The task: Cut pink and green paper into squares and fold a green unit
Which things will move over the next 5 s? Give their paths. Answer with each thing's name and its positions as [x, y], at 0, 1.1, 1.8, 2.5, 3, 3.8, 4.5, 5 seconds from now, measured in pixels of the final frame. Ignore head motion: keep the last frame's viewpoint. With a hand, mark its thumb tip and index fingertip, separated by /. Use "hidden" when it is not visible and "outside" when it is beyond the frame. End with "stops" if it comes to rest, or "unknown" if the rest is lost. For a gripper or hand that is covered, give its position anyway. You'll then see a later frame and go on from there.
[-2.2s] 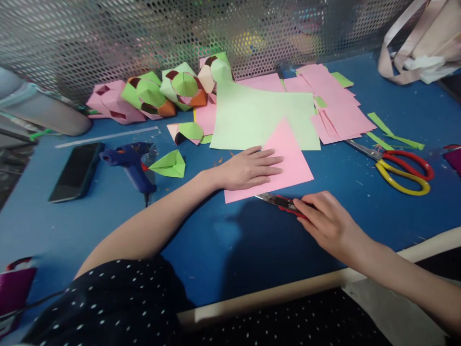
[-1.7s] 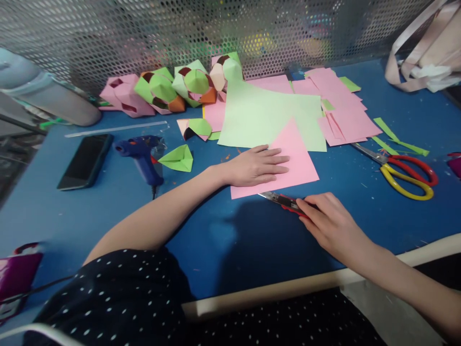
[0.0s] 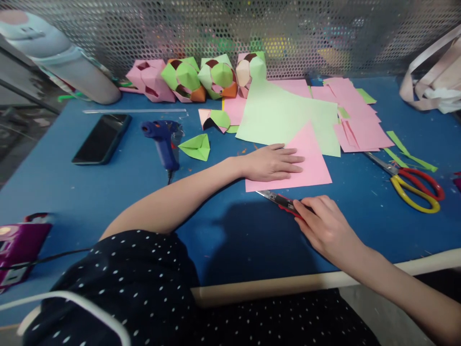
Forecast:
red utility knife: [285, 203] [278, 206] [276, 211] [361, 198] stops
pink paper sheet: [301, 166] [301, 166] [302, 165] [300, 165] [301, 162] [302, 162] [303, 161] [297, 144]
pink paper offcut strip: hidden hidden hidden [316, 180] [322, 177] [358, 102] stops
left hand: [288, 178]/[303, 172] [289, 178]/[303, 172] [289, 178]/[302, 171] [289, 168]/[301, 161] [287, 166]/[304, 162] [291, 185]/[297, 166] [288, 161]/[290, 165] [260, 130]/[259, 137]
right hand: [300, 217]/[293, 204] [292, 218]/[286, 203] [296, 222]/[287, 209] [370, 180]/[359, 170] [321, 152]/[320, 127] [364, 114]/[363, 114] [347, 141]/[339, 134] [328, 145]/[334, 126]

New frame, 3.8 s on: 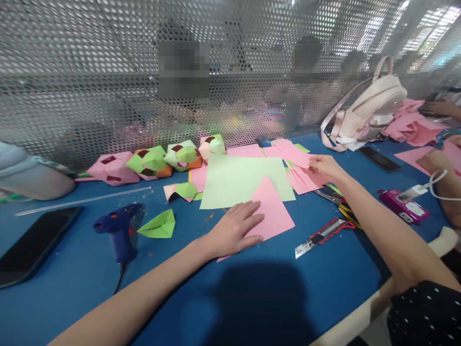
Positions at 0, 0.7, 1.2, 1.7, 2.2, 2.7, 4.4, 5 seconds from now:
pink paper sheet: [267, 213] [265, 214] [258, 199] [264, 199] [268, 195] [267, 198] [267, 216] [263, 211]
left hand: [261, 240]/[264, 218] [252, 218]/[255, 220] [223, 197]/[222, 202] [233, 197]/[228, 198] [236, 198]/[231, 197] [235, 198]/[232, 197] [239, 205]/[241, 203] [236, 211]/[238, 209]
right hand: [304, 162]/[305, 161] [296, 188]/[290, 182] [283, 194]/[285, 177] [288, 193]/[287, 187] [290, 189]/[285, 180] [288, 189]/[286, 185] unknown

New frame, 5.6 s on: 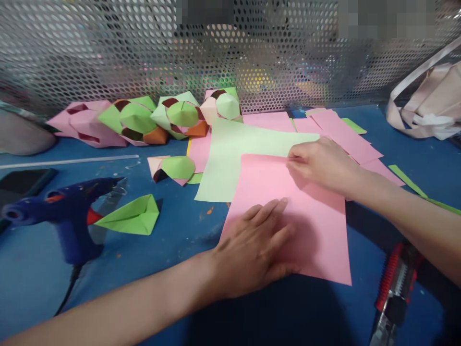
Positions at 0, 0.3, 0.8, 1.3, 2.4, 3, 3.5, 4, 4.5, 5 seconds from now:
pink paper sheet: [292, 213] [284, 231] [282, 227] [286, 231] [283, 230] [283, 228] [283, 231] stops
left hand: [298, 272]/[290, 228] [302, 283]/[290, 226] [316, 337]/[293, 255] outside/[297, 287] outside/[298, 291] outside/[295, 287] outside/[284, 286] outside/[282, 286] outside/[283, 286] outside/[283, 281]
right hand: [294, 161]/[296, 168] [315, 217]/[301, 215] [312, 259]/[291, 245] [308, 268]/[292, 260] [305, 270]/[289, 256] [304, 272]/[288, 258] [306, 276]/[292, 263] [304, 279]/[296, 271] [306, 281]/[294, 270] [306, 279]/[292, 266]

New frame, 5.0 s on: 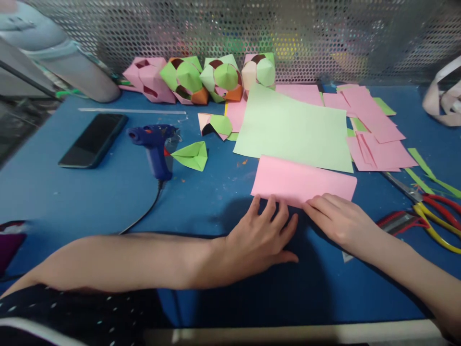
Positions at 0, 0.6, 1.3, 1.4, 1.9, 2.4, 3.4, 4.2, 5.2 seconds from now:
left hand: [296, 257]/[296, 215] [294, 257]/[295, 213] [295, 259]/[295, 213] [296, 259]/[295, 213] [294, 249]/[299, 209] [298, 242]/[296, 204] [301, 246]/[300, 206] [298, 254]/[296, 209] [300, 257]/[303, 208]
right hand: [314, 214]/[304, 207] [315, 212]/[304, 205] [315, 212]/[303, 205] [315, 212]/[303, 206] [338, 216]/[325, 211] [349, 216]/[342, 219] [348, 218]/[351, 226] [324, 208]/[305, 184] [313, 217]/[296, 179]

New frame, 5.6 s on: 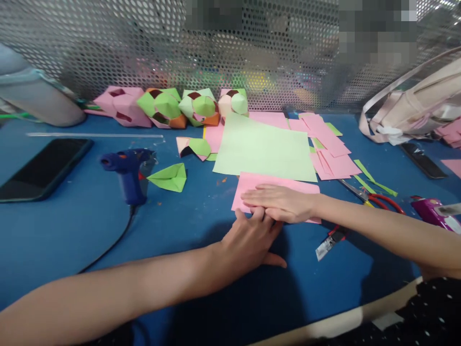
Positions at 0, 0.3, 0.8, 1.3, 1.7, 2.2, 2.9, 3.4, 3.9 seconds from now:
pink paper sheet: [275, 195] [275, 200] [277, 202] [276, 197] [276, 198] [266, 199] stops
left hand: [282, 266]/[276, 221] [284, 268]/[281, 217] [284, 267]/[281, 216] [284, 265]/[281, 216] [282, 262]/[281, 215] [278, 257]/[271, 222] [272, 242]/[268, 217] [260, 221]/[256, 214] [264, 217]/[257, 216]
right hand: [266, 216]/[242, 203] [262, 215]/[241, 189] [252, 208]/[235, 181] [312, 212]/[297, 184] [315, 190]/[309, 182] [297, 195]/[291, 189] [284, 221]/[275, 207] [295, 225]/[283, 217] [302, 232]/[292, 229]

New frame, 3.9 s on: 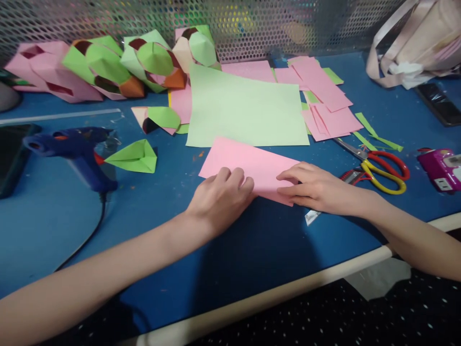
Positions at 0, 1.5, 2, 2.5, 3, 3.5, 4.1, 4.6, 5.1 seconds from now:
red utility knife: [347, 180] [347, 180] [347, 180] [347, 180] [347, 180] [347, 180] [347, 180] [332, 197] [321, 159]
pink paper sheet: [252, 170] [249, 165] [250, 168] [250, 168] [255, 172] [252, 169] [233, 209] [224, 208] [227, 212]
left hand: [249, 188]/[242, 188] [263, 189]/[245, 186] [264, 190]/[247, 187] [261, 191]/[248, 189] [261, 190]/[249, 188] [263, 191]/[249, 186] [251, 176]/[231, 169] [240, 178]/[228, 152] [262, 179]/[270, 164]
right hand: [289, 201]/[281, 198] [263, 207]/[256, 171] [291, 201]/[295, 168] [264, 171]/[250, 155] [238, 158]/[220, 147] [297, 183]/[284, 158] [296, 194]/[285, 190] [343, 196]/[328, 180] [327, 168]/[318, 158]

